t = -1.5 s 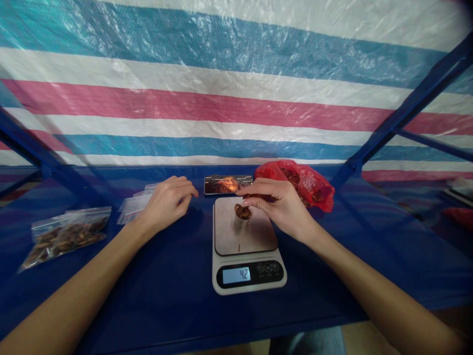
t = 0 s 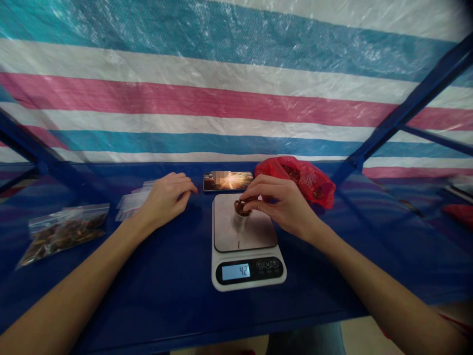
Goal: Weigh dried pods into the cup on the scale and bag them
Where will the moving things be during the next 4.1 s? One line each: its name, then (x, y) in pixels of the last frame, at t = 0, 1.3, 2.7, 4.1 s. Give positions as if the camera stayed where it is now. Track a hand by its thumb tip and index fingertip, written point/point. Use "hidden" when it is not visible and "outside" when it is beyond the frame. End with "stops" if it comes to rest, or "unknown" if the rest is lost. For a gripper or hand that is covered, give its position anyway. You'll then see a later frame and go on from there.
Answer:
left hand: (188, 188)/(195, 196) (221, 214)/(221, 221) (160, 167)/(165, 170) (158, 191)/(153, 198)
right hand: (243, 203)/(240, 203) (275, 166)/(274, 179) (278, 167)/(272, 179) (286, 175)/(280, 179)

